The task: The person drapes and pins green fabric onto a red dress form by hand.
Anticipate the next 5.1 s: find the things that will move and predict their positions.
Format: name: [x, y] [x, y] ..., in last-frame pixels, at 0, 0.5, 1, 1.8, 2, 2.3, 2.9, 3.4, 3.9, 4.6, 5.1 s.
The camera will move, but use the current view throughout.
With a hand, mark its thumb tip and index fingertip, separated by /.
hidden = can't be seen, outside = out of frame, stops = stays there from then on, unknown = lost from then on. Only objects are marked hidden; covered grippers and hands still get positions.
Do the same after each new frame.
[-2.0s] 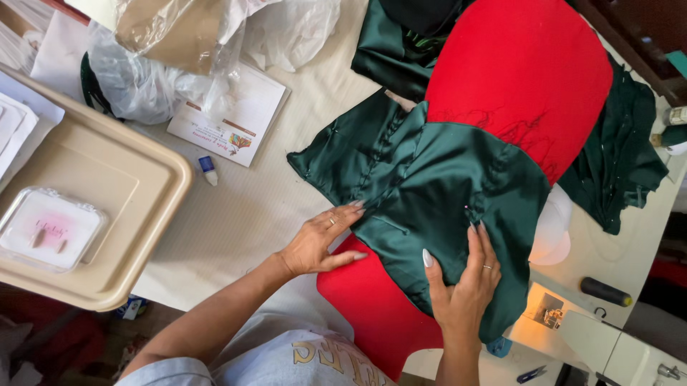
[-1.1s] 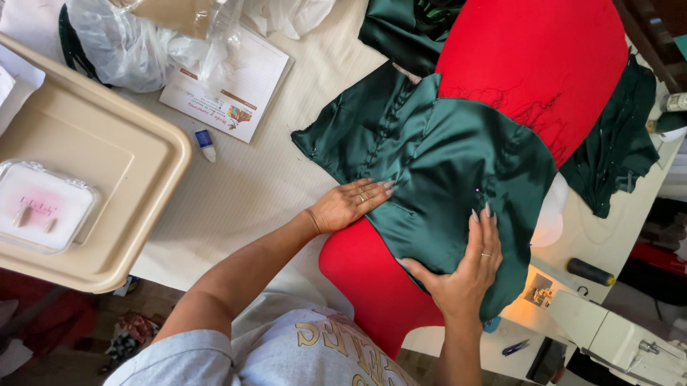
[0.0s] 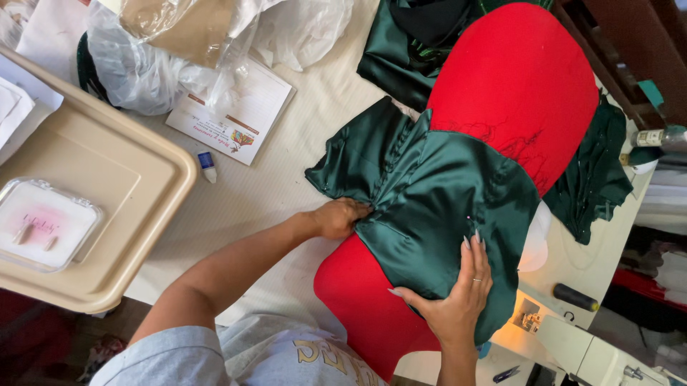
dark green satin bodice: [445, 204] [454, 207] [468, 228] [463, 231] [462, 231] [467, 232] [508, 251] [503, 254] [495, 257] [510, 266] [510, 266]
left hand: [359, 227]/[374, 211] [388, 192]/[388, 205] [413, 180]/[393, 189] [359, 216]/[346, 216] [352, 222]/[341, 223] [368, 222]/[359, 222] [365, 212]/[359, 201] [453, 305]/[480, 241] [413, 310]/[468, 235] [455, 319]/[481, 299] [458, 323]/[493, 301]
right hand: [393, 288]/[463, 243] [399, 285]/[468, 245] [425, 292]/[492, 256] [442, 308]/[503, 267] [438, 305]/[500, 266] [436, 302]/[496, 265] [419, 302]/[479, 262] [418, 312]/[489, 261] [430, 311]/[500, 277] [451, 338]/[507, 313] [445, 324]/[484, 301]

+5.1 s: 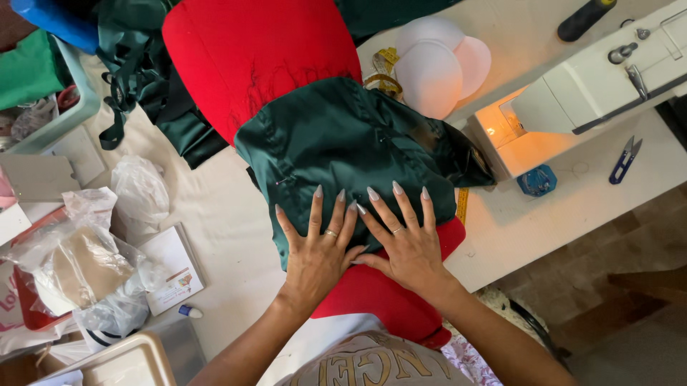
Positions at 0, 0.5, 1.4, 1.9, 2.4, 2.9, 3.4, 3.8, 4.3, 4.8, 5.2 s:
dark green satin bodice: [341, 163] [343, 161] [346, 164] [346, 166] [336, 166] [323, 176] [318, 183] [308, 185] [306, 189] [332, 186] [322, 192]
left hand: [366, 243]/[357, 203] [367, 256]/[360, 214] [347, 288]/[367, 230] [358, 262]/[363, 227] [355, 270]/[354, 216] [327, 291]/[278, 219] [316, 270]/[270, 221] [273, 231]/[255, 197] [296, 207]/[279, 174] [278, 145]/[257, 117] [277, 144]/[267, 138]
right hand: [352, 258]/[357, 208] [352, 259]/[357, 204] [358, 264]/[360, 211] [364, 284]/[365, 241] [354, 254]/[349, 244] [345, 260]/[351, 246] [344, 265]/[356, 250] [344, 263]/[357, 248] [329, 204]/[327, 194] [296, 120]/[290, 112] [281, 147]/[262, 117]

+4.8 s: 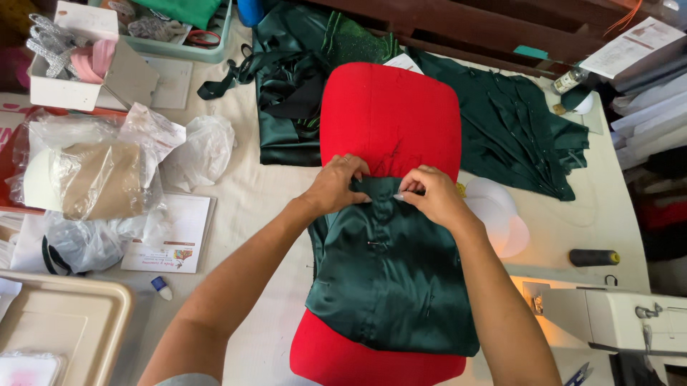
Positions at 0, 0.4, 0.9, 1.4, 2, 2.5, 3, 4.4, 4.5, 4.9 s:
dark green satin bodice: [392, 263] [388, 265] [389, 269] [390, 272] [390, 274] [390, 273] [389, 274] [379, 274] stops
left hand: [366, 202]/[367, 171] [370, 202]/[368, 193] [376, 215]/[381, 206] [371, 248]/[381, 227] [381, 244]/[386, 229] [376, 252]/[384, 232] [368, 256]/[381, 232] [331, 256]/[350, 231] [345, 254]/[357, 232] [358, 258]/[372, 234]
right hand: [401, 198]/[402, 189] [382, 210]/[385, 180] [395, 204]/[394, 197] [378, 233]/[382, 222] [383, 255]/[393, 240] [384, 252]/[397, 242] [379, 259]/[392, 248] [373, 260]/[383, 249] [374, 264]/[386, 252] [365, 264]/[378, 250]

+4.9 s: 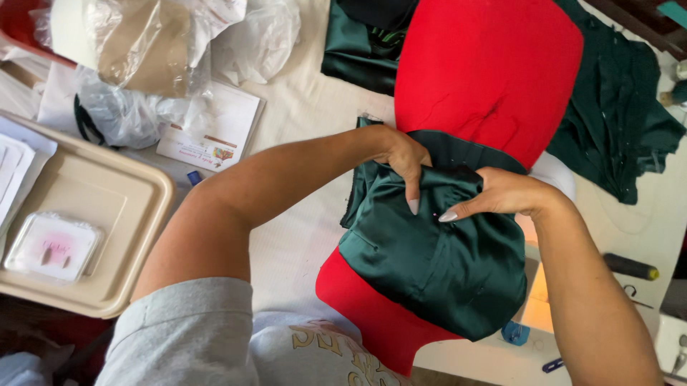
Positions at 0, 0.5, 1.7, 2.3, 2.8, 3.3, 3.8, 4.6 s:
dark green satin bodice: [438, 231] [413, 208] [426, 209] [423, 206] [430, 206] [414, 201] stops
left hand: [415, 211]/[431, 187] [368, 213]/[369, 185] [370, 271]/[364, 224] [370, 286]/[366, 226] [355, 264]/[362, 225] [358, 270]/[364, 223] [361, 272]/[364, 224] [353, 232]/[358, 202]
right hand: [434, 223]/[448, 210] [431, 214]/[434, 196] [504, 230]/[497, 222] [496, 242]/[481, 222] [506, 237]/[505, 218] [459, 232]/[455, 211] [450, 229]/[455, 196] [447, 226]/[441, 204]

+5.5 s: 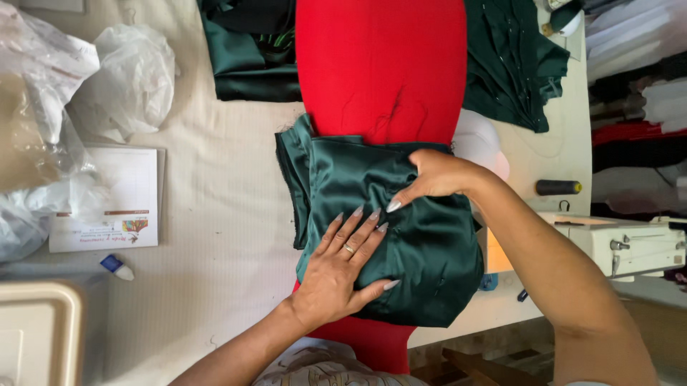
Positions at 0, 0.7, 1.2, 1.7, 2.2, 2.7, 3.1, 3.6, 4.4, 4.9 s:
dark green satin bodice: [389, 225] [409, 231] [403, 229] [424, 234] [409, 231] [407, 225] [424, 231] [426, 231] [428, 234] [439, 237]
left hand: [395, 283]/[384, 228] [403, 268]/[384, 219] [394, 249]/[376, 208] [384, 231]/[373, 213] [381, 231]/[374, 215] [407, 307]/[379, 216] [400, 305]/[377, 216] [396, 299]/[377, 213] [415, 273]/[384, 218] [417, 267]/[386, 219]
right hand: [392, 207]/[399, 187] [397, 247]/[394, 210] [395, 208]/[406, 168] [377, 323]/[388, 295] [417, 279]/[433, 256] [470, 254]/[453, 254] [513, 248]/[530, 243] [493, 281]/[500, 275] [395, 304]/[389, 295] [424, 297]/[417, 282]

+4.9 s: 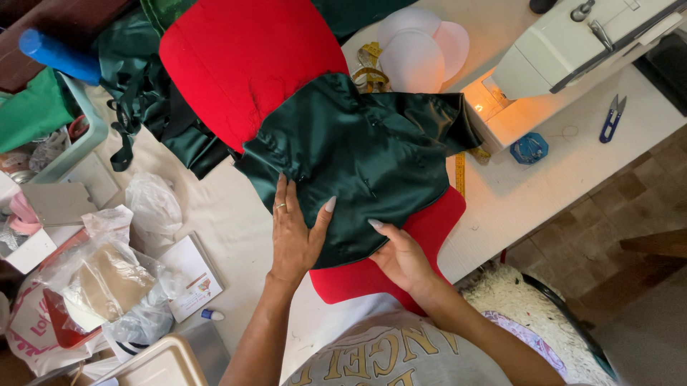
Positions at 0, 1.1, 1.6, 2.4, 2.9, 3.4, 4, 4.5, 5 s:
left hand: [332, 203]/[296, 182] [338, 203]/[298, 180] [338, 204]/[298, 181] [342, 208]/[297, 183] [356, 216]/[295, 184] [357, 218]/[296, 184] [353, 215]/[297, 183] [351, 214]/[295, 183] [336, 203]/[297, 183]
right hand: [373, 220]/[363, 212] [383, 232]/[377, 234] [397, 227]/[389, 225] [378, 209]/[368, 198] [387, 241]/[385, 237] [363, 263]/[362, 256] [367, 262]/[365, 248] [369, 251]/[364, 245] [377, 221]/[370, 215]

